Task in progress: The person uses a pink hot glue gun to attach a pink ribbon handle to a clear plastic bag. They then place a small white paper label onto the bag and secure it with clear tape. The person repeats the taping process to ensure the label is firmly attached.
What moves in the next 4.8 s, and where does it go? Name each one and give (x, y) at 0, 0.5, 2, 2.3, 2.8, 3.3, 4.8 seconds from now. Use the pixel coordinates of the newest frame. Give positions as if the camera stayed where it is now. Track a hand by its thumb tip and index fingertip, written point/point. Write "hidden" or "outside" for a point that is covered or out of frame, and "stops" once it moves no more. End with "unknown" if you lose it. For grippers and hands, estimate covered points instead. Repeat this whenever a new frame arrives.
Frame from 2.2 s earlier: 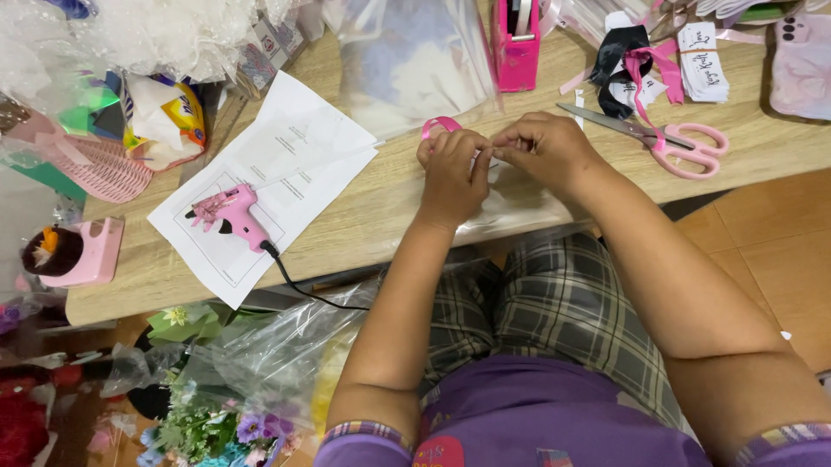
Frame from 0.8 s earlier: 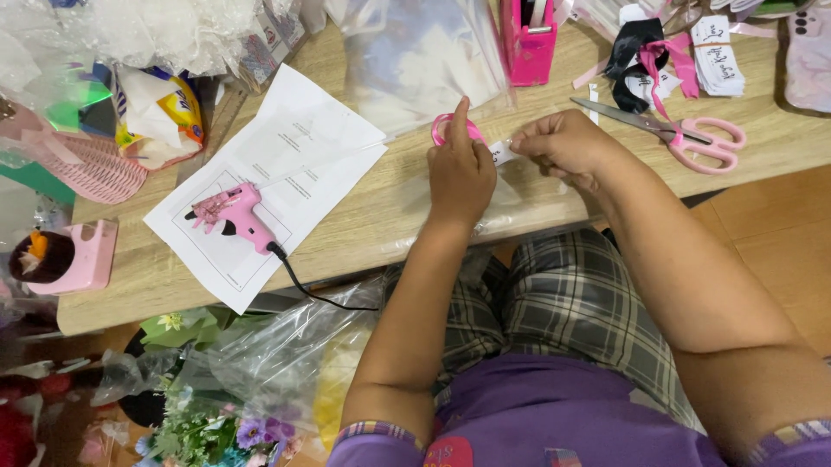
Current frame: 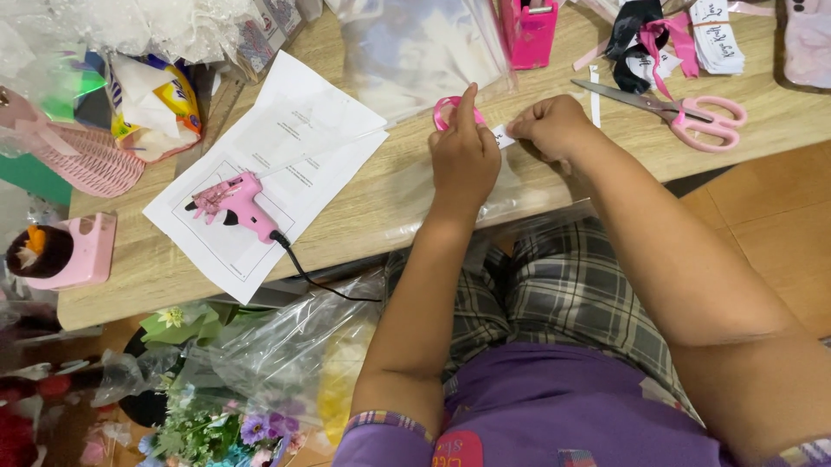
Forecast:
clear plastic bag with pink ribbon handle: (500, 182) (504, 180) (511, 204) (511, 204) (510, 203) (513, 204) (509, 213)
small white paper label: (497, 137) (500, 133) (490, 172) stops
piece of clear tape: hidden hidden hidden hidden (553, 23) (563, 32) (470, 188)
left hand: (477, 131)/(473, 87) (479, 127)/(479, 87) (452, 213)/(452, 196) (451, 212)/(453, 193) (454, 208)/(456, 192) (457, 208)/(458, 193) (465, 196)/(464, 194)
right hand: (508, 129)/(516, 136) (512, 129)/(519, 128) (589, 8)/(578, 29) (545, 16)/(578, 25) (569, 10)/(568, 20) (568, 37)/(562, 44) (470, 179)/(471, 167)

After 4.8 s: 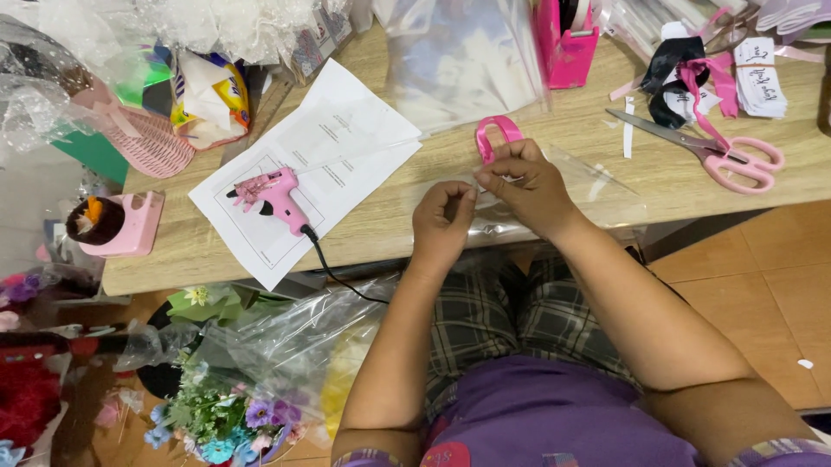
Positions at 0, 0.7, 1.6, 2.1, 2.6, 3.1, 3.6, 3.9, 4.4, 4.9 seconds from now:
small white paper label: (497, 171) (497, 171) (497, 171) (505, 172) (513, 172) stops
left hand: (471, 192)/(471, 191) (457, 195)/(422, 162) (453, 196)/(435, 161) (453, 195)/(445, 163) (481, 200)/(485, 179) (479, 206)/(484, 184) (479, 208)/(486, 175) (478, 211)/(481, 180) stops
right hand: (477, 176)/(480, 166) (485, 173)/(491, 129) (482, 186)/(474, 156) (481, 187)/(483, 173) (558, 179)/(560, 160) (562, 183)/(543, 174) (592, 60)/(591, 45) (584, 24)/(609, 43) (598, 27)/(595, 34) (590, 60)/(591, 61)

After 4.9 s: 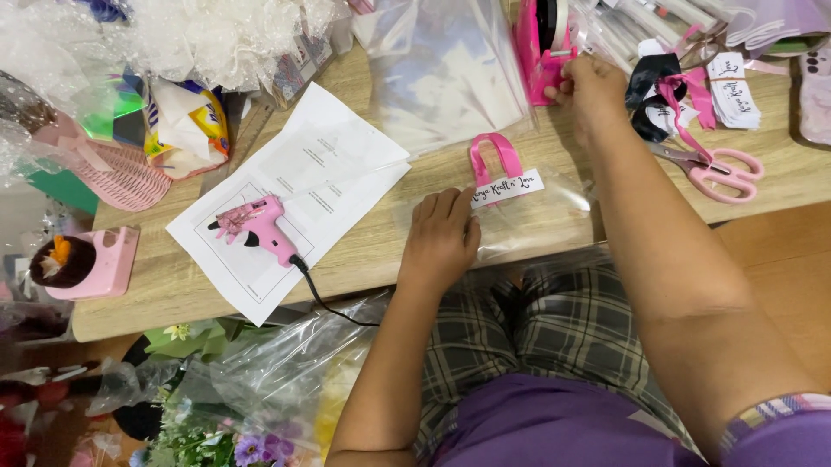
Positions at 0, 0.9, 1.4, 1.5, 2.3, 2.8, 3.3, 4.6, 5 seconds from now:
small white paper label: (506, 188) (523, 199) (515, 207) stops
piece of clear tape: (565, 58) (560, 74) (477, 208) (473, 208) (466, 209) (470, 212) (471, 218) (475, 213) (474, 207)
left hand: (471, 220)/(472, 194) (474, 222)/(474, 194) (472, 207)/(476, 198) (473, 211)/(474, 202) (467, 212)/(473, 206) (467, 209)/(468, 203) (472, 218)/(474, 216) (459, 205)/(457, 214) (465, 206)/(464, 205)
right hand: (567, 71)/(569, 73) (558, 68)/(547, 82) (489, 215)/(486, 211) (484, 219)/(483, 216) (491, 216)/(478, 215) (493, 222)/(485, 216) (491, 227)/(483, 226) (489, 217)/(482, 171) (484, 206)/(481, 190)

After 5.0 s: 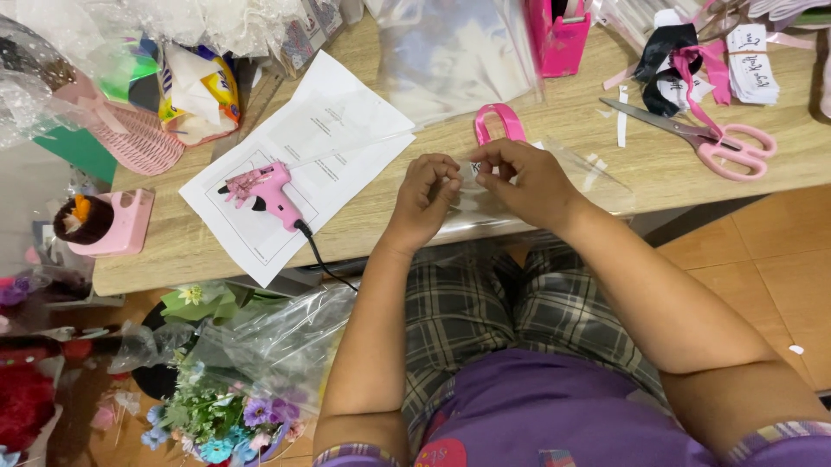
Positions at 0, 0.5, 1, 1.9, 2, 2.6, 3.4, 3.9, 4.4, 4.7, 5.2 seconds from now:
clear plastic bag with pink ribbon handle: (506, 210) (517, 196) (511, 194) (511, 194) (512, 196) (507, 198) (517, 199) (517, 205) (508, 199) (509, 191) (509, 190)
small white paper label: (493, 167) (503, 155) (496, 152) (491, 157) (491, 157) (495, 160) (521, 165) (518, 169) (502, 162) (503, 153) (504, 153)
piece of clear tape: (469, 179) (499, 168) (494, 161) hidden hidden hidden hidden hidden hidden hidden hidden
left hand: (459, 178)/(459, 177) (479, 199)/(474, 157) (491, 204)/(487, 168) (495, 207)/(488, 173) (495, 206)/(487, 173) (489, 210)/(480, 167) (492, 213)/(486, 160) (492, 212)/(489, 161) (494, 213)/(486, 171) (495, 207)/(487, 159) (495, 208)/(488, 163)
right hand: (479, 179)/(476, 162) (522, 181)/(511, 158) (508, 162)/(489, 131) (502, 167)/(502, 130) (500, 165)/(506, 131) (526, 182)/(520, 165) (533, 168)/(526, 165) (541, 166)/(514, 147) (534, 184)/(511, 164) (533, 169)/(519, 155) (532, 170)/(514, 159)

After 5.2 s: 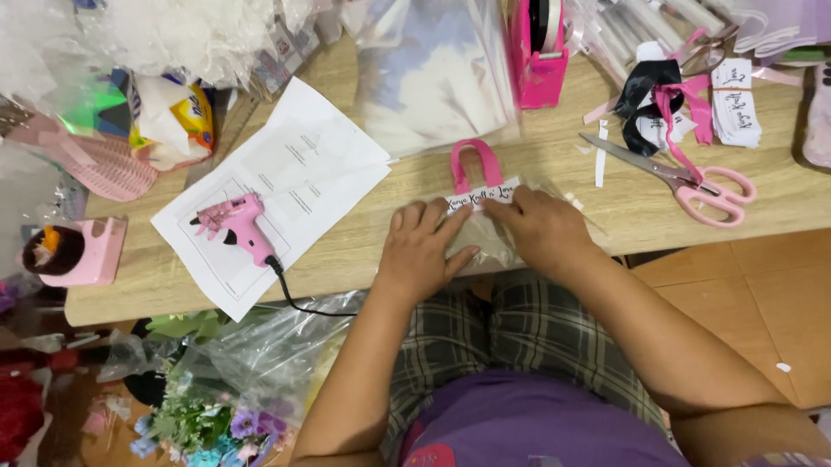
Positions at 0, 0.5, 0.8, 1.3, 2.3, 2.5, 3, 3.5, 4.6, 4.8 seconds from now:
clear plastic bag with pink ribbon handle: (488, 235) (496, 237) (501, 239) (502, 198) (467, 185) (477, 182) (481, 187) (483, 189) (496, 195) (497, 200)
small white paper label: (483, 197) (488, 200) (491, 202) (505, 150) (451, 69) (455, 65) (453, 74) (458, 83) (471, 88) (476, 97)
left hand: (474, 252)/(468, 205) (477, 254)/(460, 202) (475, 263)/(459, 217) (416, 278)/(338, 250) (445, 296)/(444, 270) (431, 299)/(431, 283) (399, 297)/(399, 288) (391, 292)/(394, 287) (399, 302)/(401, 301) (398, 297)/(398, 305)
right hand: (513, 211)/(495, 198) (521, 211)/(512, 195) (577, 216)/(594, 186) (641, 151)/(646, 156) (495, 179)/(488, 133) (555, 290)/(543, 215) (599, 254)/(592, 246) (609, 240)/(615, 232) (619, 260)/(619, 260) (618, 251)/(618, 230)

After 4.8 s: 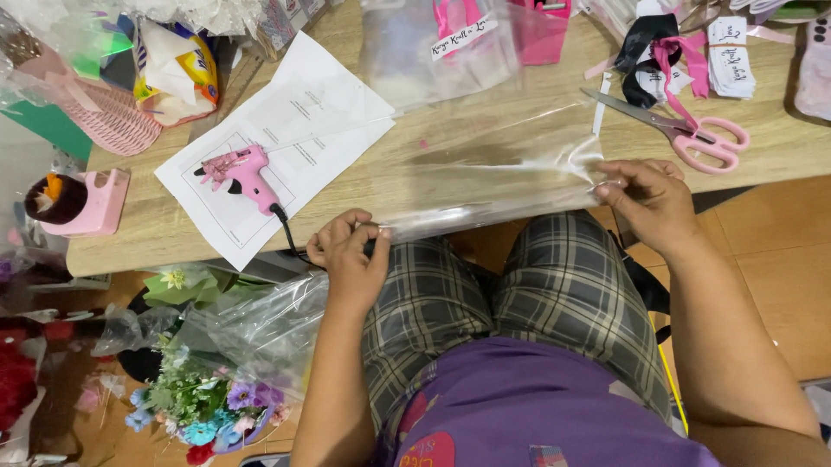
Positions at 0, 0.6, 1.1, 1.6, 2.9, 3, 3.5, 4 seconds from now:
clear plastic bag with pink ribbon handle: (483, 140) (479, 140) (479, 141) (476, 141) (480, 153) (482, 152) (484, 139) (473, 61)
small white paper label: (464, 36) (463, 39) (459, 52) (457, 54) (469, 77) (470, 80) (472, 68) outside
left hand: (387, 233)/(388, 244) (413, 236)/(411, 220) (396, 239)/(388, 220) (405, 244)/(392, 219) (390, 235)/(383, 217) (389, 237)/(377, 215) (406, 221)/(386, 196) (382, 132)/(377, 118)
right hand: (597, 192)/(597, 172) (581, 210)/(583, 184) (598, 204)/(601, 175) (585, 221)/(588, 184) (599, 204)/(600, 184) (602, 199)/(608, 173) (586, 199)/(588, 165) (589, 84)/(596, 62)

